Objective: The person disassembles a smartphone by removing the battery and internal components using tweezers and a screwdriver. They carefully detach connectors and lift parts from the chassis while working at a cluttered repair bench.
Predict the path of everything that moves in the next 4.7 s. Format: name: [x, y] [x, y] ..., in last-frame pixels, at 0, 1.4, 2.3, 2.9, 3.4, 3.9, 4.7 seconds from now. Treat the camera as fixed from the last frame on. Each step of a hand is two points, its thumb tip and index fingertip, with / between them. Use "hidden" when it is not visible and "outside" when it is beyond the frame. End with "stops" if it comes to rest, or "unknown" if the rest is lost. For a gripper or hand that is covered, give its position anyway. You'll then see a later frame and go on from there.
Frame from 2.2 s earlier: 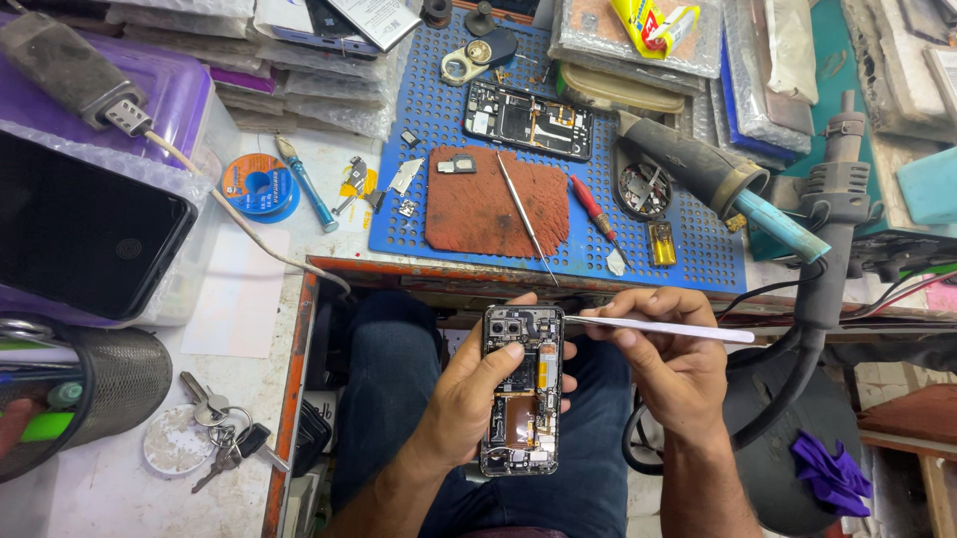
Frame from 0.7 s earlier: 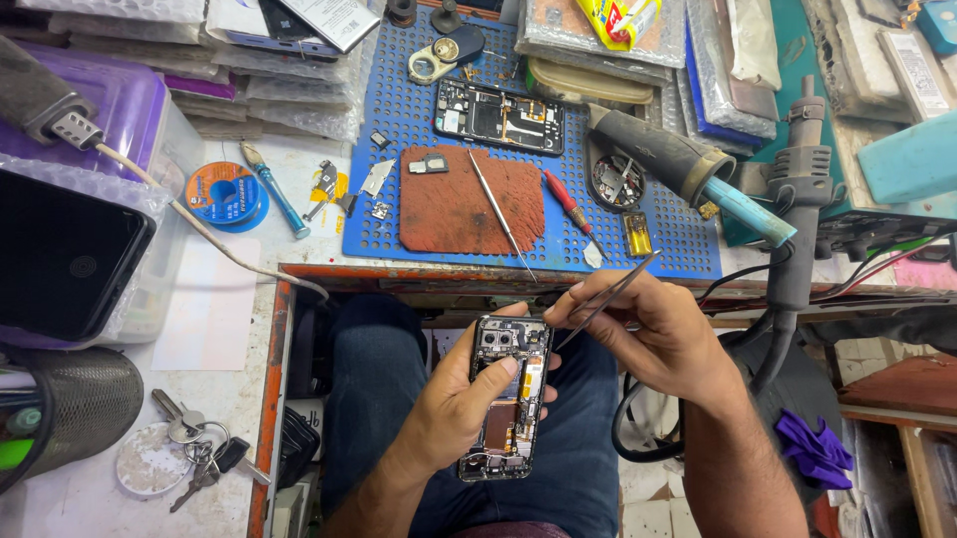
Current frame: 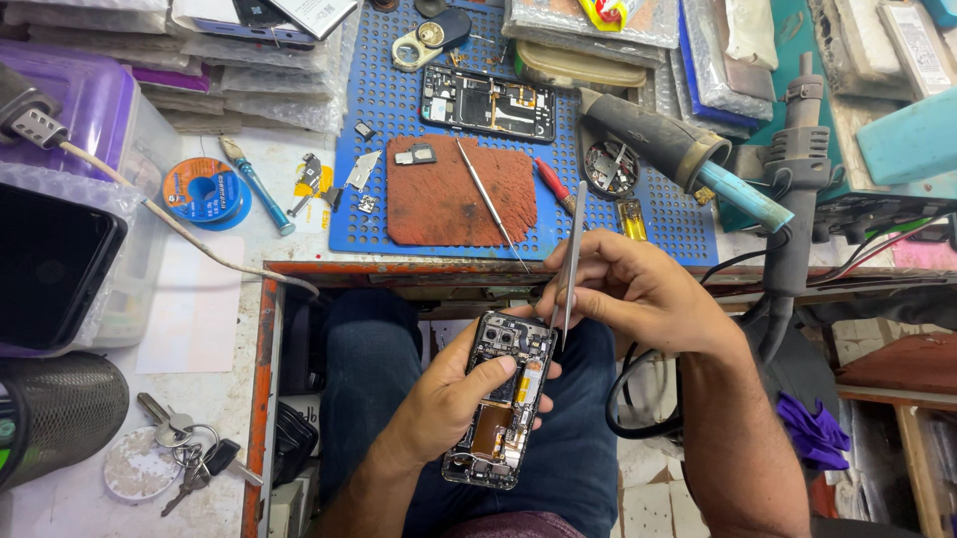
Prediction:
opened smartphone with exposed circuit board: [499, 400] [463, 362] [468, 358] [468, 350] [461, 349] [452, 337] [441, 256]
silver metal tweezers: [571, 266] [560, 228] [559, 207] stops
small thin metal blade: hidden hidden hidden hidden hidden [525, 208] [496, 208]
left hand: [508, 357]/[531, 314] [452, 316]/[466, 272] [458, 312]/[481, 285] [457, 299]/[477, 270] [451, 301]/[469, 270] [442, 302]/[453, 263] [382, 216]/[458, 202]
right hand: [574, 297]/[554, 266] [565, 257]/[577, 240] [616, 128]/[622, 105] unknown

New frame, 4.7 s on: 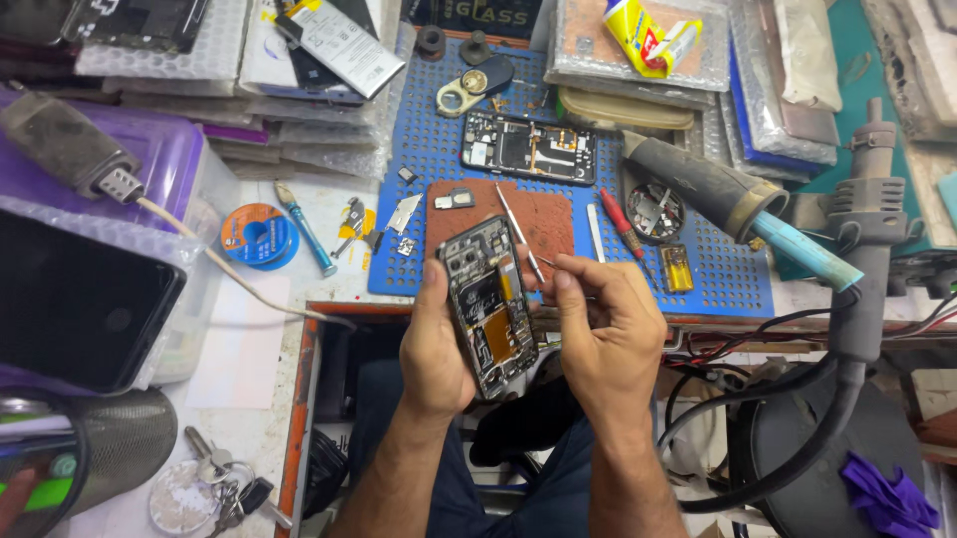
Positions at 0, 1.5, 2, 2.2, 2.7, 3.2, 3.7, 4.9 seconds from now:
small thin metal blade: [547, 262] hidden hidden hidden hidden hidden hidden [546, 290]
left hand: [430, 265]/[506, 250] [430, 291]/[493, 245] [428, 288]/[496, 248] [425, 286]/[496, 247] [425, 282]/[496, 249] [436, 291]/[501, 250] [433, 288]/[500, 249] [411, 279]/[512, 257]
right hand: [564, 281]/[569, 259] [533, 274]/[538, 255] [536, 277]/[534, 256] [537, 273]/[537, 255] [540, 277]/[540, 260] [532, 277]/[534, 256] [536, 276]/[538, 258] [554, 314]/[559, 293]

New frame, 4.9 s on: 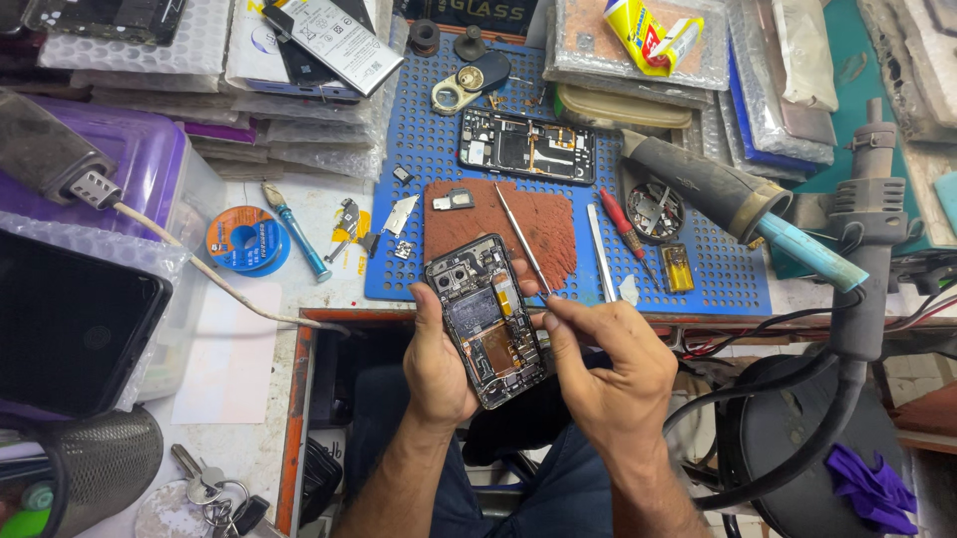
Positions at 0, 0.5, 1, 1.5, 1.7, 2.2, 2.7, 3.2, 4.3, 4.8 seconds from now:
left hand: [412, 286]/[511, 263] [425, 293]/[510, 265] [427, 294]/[511, 264] [425, 291]/[505, 262] [422, 289]/[509, 262] [420, 290]/[509, 259] [424, 297]/[493, 254] [425, 296]/[490, 248] [440, 315]/[495, 254] [435, 314]/[496, 252]
right hand: [553, 319]/[558, 298] [542, 324]/[548, 306] [533, 321]/[538, 304] [537, 316]/[538, 298] [538, 318]/[539, 300] [542, 321]/[541, 305] [541, 322]/[542, 307] [542, 323]/[544, 307] [529, 324]/[540, 306] [529, 323]/[538, 309]

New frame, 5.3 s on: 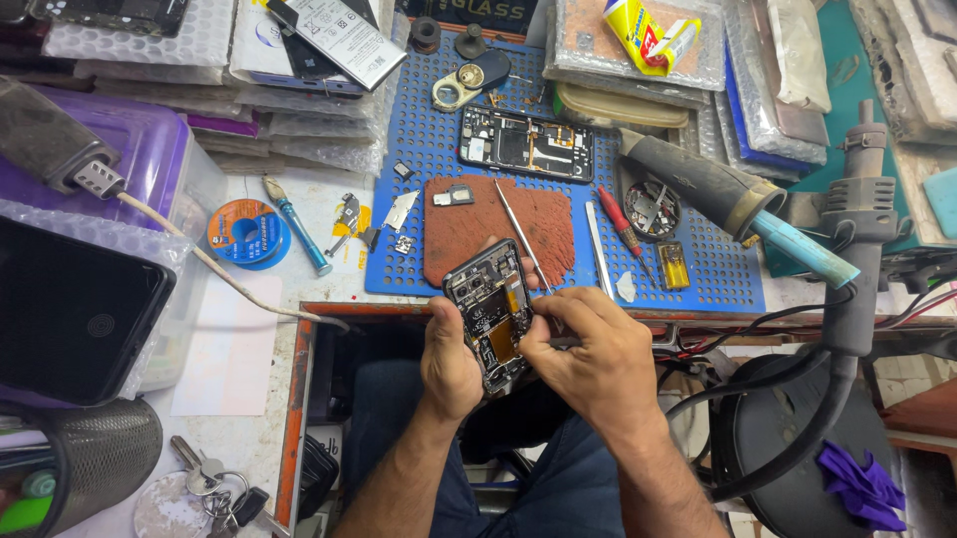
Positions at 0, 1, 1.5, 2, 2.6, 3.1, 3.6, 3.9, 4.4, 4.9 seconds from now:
left hand: [433, 299]/[503, 261] [411, 268]/[512, 259] [411, 268]/[511, 259] [408, 267]/[502, 251] [402, 282]/[492, 251] [399, 294]/[491, 253] [404, 296]/[490, 254] [404, 292]/[493, 255] [408, 298]/[496, 256] [406, 304]/[491, 257]
right hand: [536, 316]/[539, 302] [539, 315]/[534, 312] [535, 321]/[534, 308] [577, 333]/[579, 291] [574, 357]/[575, 337] [550, 365]/[554, 341] stops

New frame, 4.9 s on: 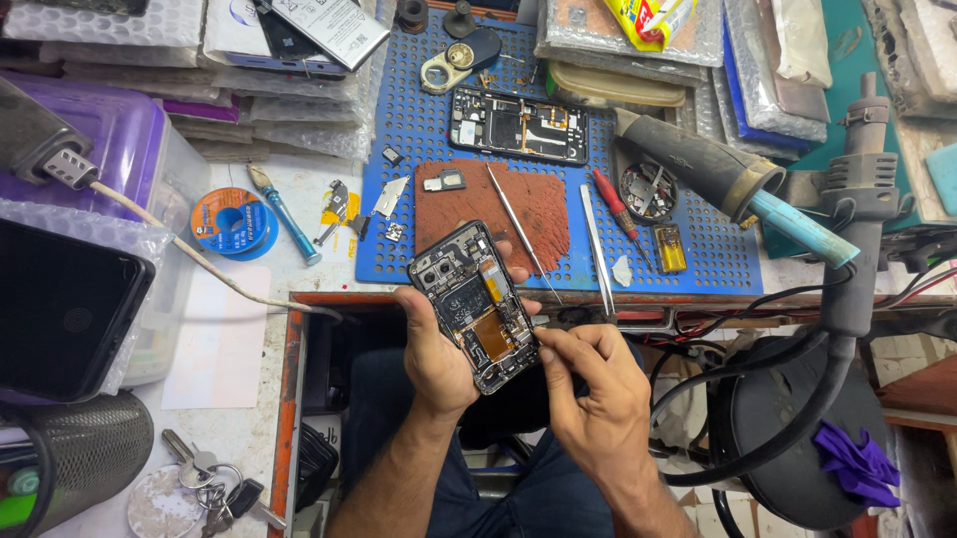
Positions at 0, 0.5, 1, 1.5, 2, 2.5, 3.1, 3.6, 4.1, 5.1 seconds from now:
opened smartphone with exposed circuit board: [476, 306] [478, 310] [463, 307] [466, 308] [468, 309] [464, 310] [472, 319] [491, 314] [498, 309] [505, 306]
small thin metal blade: hidden [538, 338] [546, 359] [537, 371] [535, 370] [535, 376] [559, 381] [571, 382] [579, 381] [589, 367]
left hand: [395, 293]/[482, 243] [418, 312]/[475, 240] [377, 269]/[467, 237] [383, 270]/[470, 236] [387, 270]/[479, 241] [377, 271]/[469, 238] [458, 293]/[483, 265] [536, 320]/[470, 268] [523, 327]/[483, 263] [533, 314]/[482, 254]
right hand: [547, 351]/[544, 330] [550, 359]/[548, 337] [570, 378]/[559, 357] [569, 389]/[549, 364] [573, 388]/[547, 364] [552, 387]/[546, 379] [550, 384]/[559, 390] [559, 379]/[568, 396] [564, 378]/[572, 392] [577, 377]/[599, 375]

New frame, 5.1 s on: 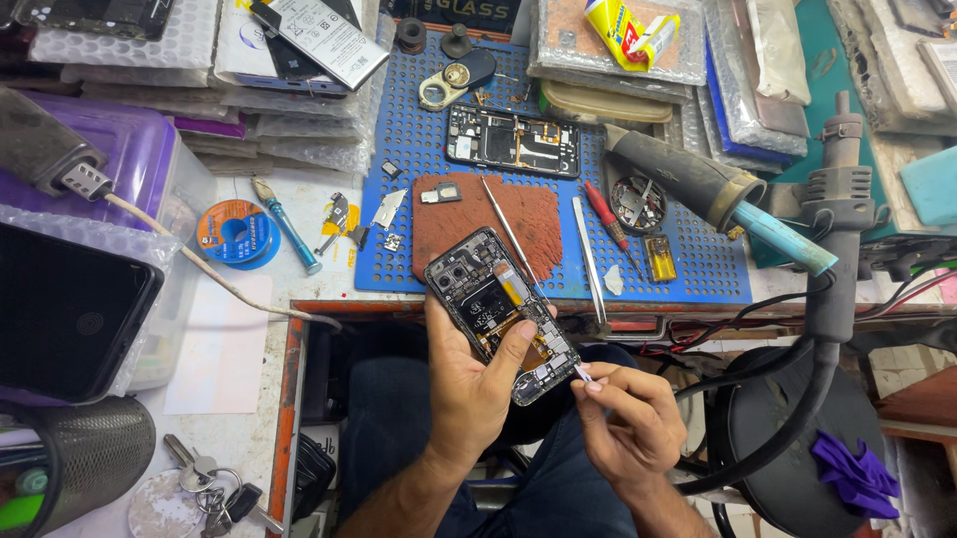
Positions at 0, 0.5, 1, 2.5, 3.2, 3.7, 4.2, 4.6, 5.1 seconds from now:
opened smartphone with exposed circuit board: [502, 315] [503, 315] [518, 323] [521, 328] [523, 331] [526, 329] [525, 329] [480, 310] [477, 311]
small thin metal blade: [585, 375] [580, 378] [579, 333] [572, 320] [572, 319] [572, 319] [579, 322] [610, 278] [587, 263]
left hand: [529, 322]/[480, 265] [526, 327]/[421, 257] [544, 342]/[436, 258] [550, 350]/[444, 274] [552, 349]/[445, 276] [551, 350]/[446, 268] [550, 350]/[448, 265] [506, 327]/[394, 255] [502, 325]/[390, 252]
right hand: [573, 385]/[594, 383] [580, 390]/[585, 390] [594, 352]/[604, 337] [580, 335]/[619, 302] [574, 335]/[612, 313] [586, 333]/[614, 291] [598, 333]/[622, 312] [620, 292]/[646, 280] [570, 247]/[575, 241]

